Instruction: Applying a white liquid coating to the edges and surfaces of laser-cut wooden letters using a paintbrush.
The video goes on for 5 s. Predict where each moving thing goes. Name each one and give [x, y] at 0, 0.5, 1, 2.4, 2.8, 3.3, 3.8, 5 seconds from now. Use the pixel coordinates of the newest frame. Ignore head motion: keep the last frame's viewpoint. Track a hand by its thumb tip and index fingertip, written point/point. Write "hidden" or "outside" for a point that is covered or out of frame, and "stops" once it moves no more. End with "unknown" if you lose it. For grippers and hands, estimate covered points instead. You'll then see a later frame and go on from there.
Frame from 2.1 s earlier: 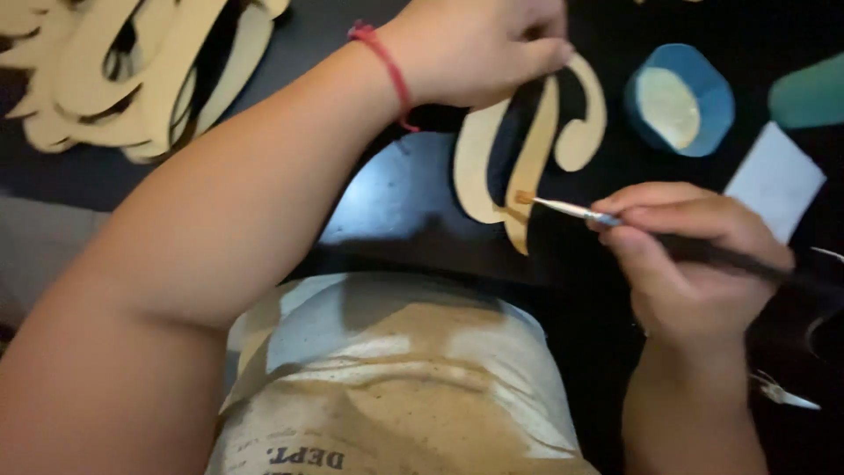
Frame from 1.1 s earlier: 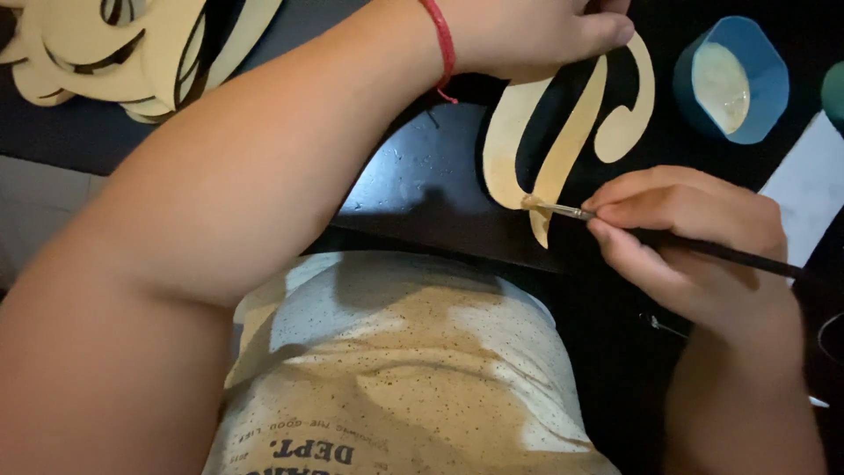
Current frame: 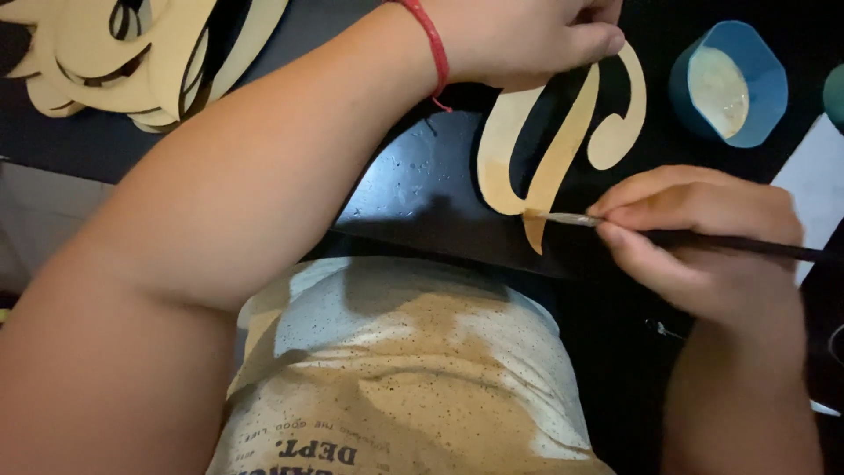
wooden script letter with a curled tip: [564, 145] [571, 137] [575, 128] [562, 120] [567, 107] [562, 128] [558, 139] [558, 128]
black-handled paintbrush: [686, 239] [661, 231] [662, 212] [711, 146] [703, 155] [708, 99] [699, 121] [713, 131]
left hand: [619, 38]/[593, 50] [617, 44]/[592, 49] [616, 43]/[566, 58] outside/[573, 20] [609, 3]/[562, 31] [608, 14]/[559, 38] [605, 22]/[547, 40] [603, 22]/[550, 41]
right hand: [590, 224]/[598, 223] [547, 206]/[545, 208] [547, 183]/[546, 190] [591, 98]/[603, 110] [585, 120]/[588, 123] [597, 70]/[606, 89] [577, 82]/[580, 100] [598, 95]/[596, 119]

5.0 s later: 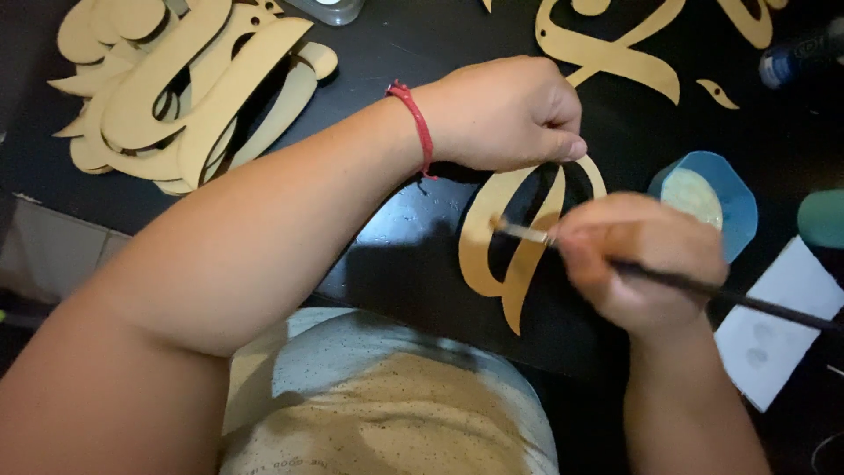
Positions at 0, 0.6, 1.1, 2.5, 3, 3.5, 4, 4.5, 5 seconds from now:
wooden script letter with a curled tip: [539, 231] [535, 240] [538, 234] [540, 252] [540, 257] [623, 227] [679, 192] [638, 165] outside
black-handled paintbrush: [662, 277] [653, 273] [712, 258] [840, 298] [757, 277] [813, 264] [815, 269] [790, 262] outside
left hand: [586, 147]/[537, 157] [587, 150]/[549, 162] [588, 149]/[547, 161] [620, 165]/[546, 167] [639, 141]/[541, 139] [661, 81]/[673, 102] [669, 204]/[683, 148] [646, 179]/[689, 137] [695, 29]/outside
right hand: [565, 227]/[564, 243] [552, 215]/[552, 234] [652, 208]/[642, 224] [816, 258]/[712, 187] [701, 195]/[673, 165] [734, 184]/[769, 199] [767, 179]/[799, 195] [732, 185]/[737, 192] [823, 215]/[804, 196]

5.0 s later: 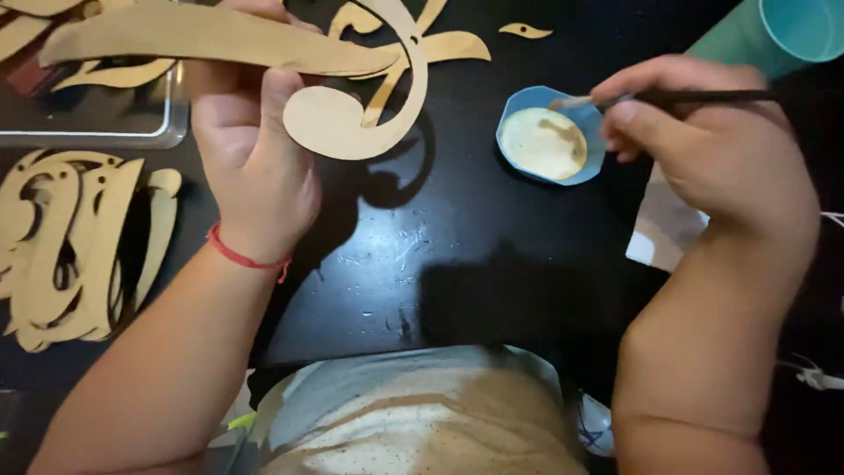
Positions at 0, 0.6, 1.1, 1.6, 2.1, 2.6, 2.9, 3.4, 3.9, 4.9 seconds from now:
wooden script letter with a curled tip: [270, 46] [341, 79] [386, 110] [385, 115] [377, 113] [366, 100] [370, 104] [366, 96] [360, 91] [346, 107]
black-handled paintbrush: [666, 98] [681, 79] [673, 125] [673, 140] [683, 155] [648, 183] [673, 167] [637, 227] [604, 250] [583, 188]
left hand: [281, 68]/[280, 21] [341, 103]/[357, 57] [374, 140]/[403, 95] [376, 145]/[404, 102] [370, 140]/[395, 99] [354, 122]/[380, 81] [354, 121]/[378, 77] [355, 116]/[378, 75] [352, 113]/[370, 67] [354, 123]/[361, 84]
right hand: [621, 101]/[602, 92] [630, 85]/[625, 82] [603, 113]/[597, 123] [578, 136]/[566, 138] [585, 142]/[579, 155] [556, 181]/[544, 188] [627, 145]/[595, 160] [552, 183]/[530, 214] [490, 226]/[487, 212] [500, 185]/[493, 200]

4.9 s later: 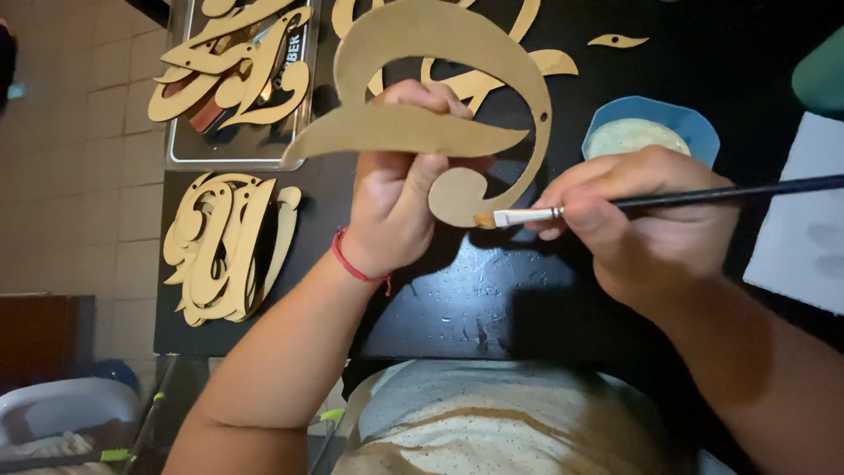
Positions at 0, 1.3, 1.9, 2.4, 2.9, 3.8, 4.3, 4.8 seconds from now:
wooden script letter with a curled tip: [429, 132] [412, 157] [414, 146] [396, 138] [427, 118] [453, 138] [463, 138] [455, 136]
black-handled paintbrush: [659, 199] [666, 325] [787, 105] [768, 98] [756, 136] [654, 230] [656, 220] [658, 230]
left hand: [434, 144]/[442, 111] [425, 172]/[423, 129] [427, 166]/[419, 121] [426, 152]/[427, 111] [443, 140]/[449, 101] [457, 160]/[483, 124] [466, 163]/[482, 129] [457, 160]/[479, 124]
right hand: [568, 197]/[563, 211] [544, 264]/[551, 263] [722, 76]/[705, 118] [679, 140]/[677, 142] [708, 132]/[704, 134] [559, 214]/[569, 210] [552, 210]/[563, 212] [563, 217]/[579, 222]

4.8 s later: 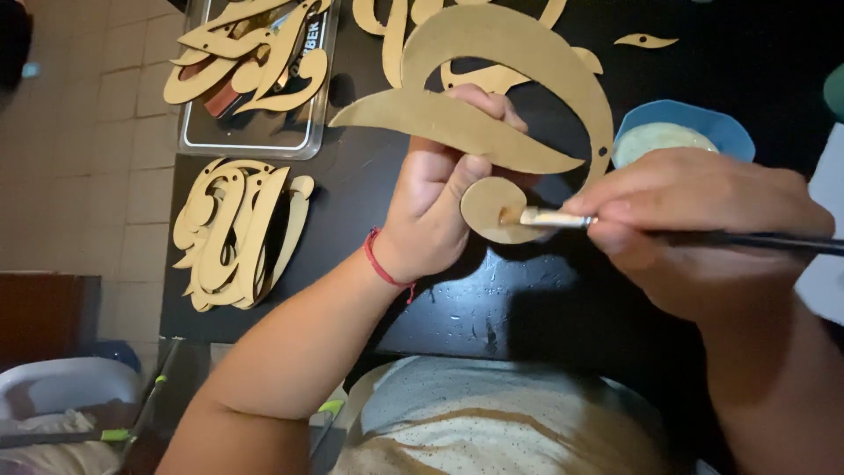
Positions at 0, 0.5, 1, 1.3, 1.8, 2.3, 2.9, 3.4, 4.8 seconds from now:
wooden script letter with a curled tip: [477, 131] [476, 137] [478, 132] [483, 133] [465, 133] [462, 130] [446, 137] [458, 144] [543, 204]
black-handled paintbrush: [686, 236] [694, 234] [671, 264] [663, 268] [699, 253] [694, 266] [764, 182] [778, 160] [773, 202]
left hand: [479, 155]/[502, 119] [481, 162]/[503, 124] [482, 155]/[506, 126] [487, 160]/[508, 124] [472, 156]/[489, 118] [466, 152]/[480, 113] [450, 155]/[463, 114] [460, 166]/[478, 121] [533, 231]/[566, 207]
right hand: [586, 218]/[601, 224] [600, 216]/[611, 219] [575, 237]/[591, 244] [564, 252]/[581, 249] [601, 230]/[621, 241] [590, 245]/[610, 245] [650, 173]/[678, 170] [669, 158]/[705, 152] [699, 214]/[725, 174]

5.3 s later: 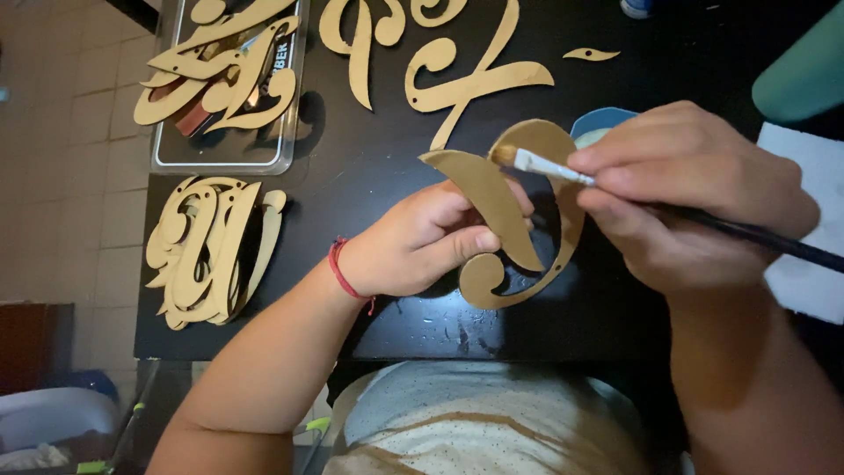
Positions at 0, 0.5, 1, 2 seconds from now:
wooden script letter with a curled tip: [501, 211] [488, 205] [431, 161] [319, 185]
black-handled paintbrush: [675, 211] [704, 179] [697, 197] [764, 127]
left hand: [495, 237]/[524, 216] [477, 228]/[505, 215] [414, 181]/[457, 155] [331, 206]/[327, 168]
right hand: [591, 181]/[616, 174] [609, 152]/[631, 153] [608, 167]/[623, 185] [705, 202]/[738, 119]

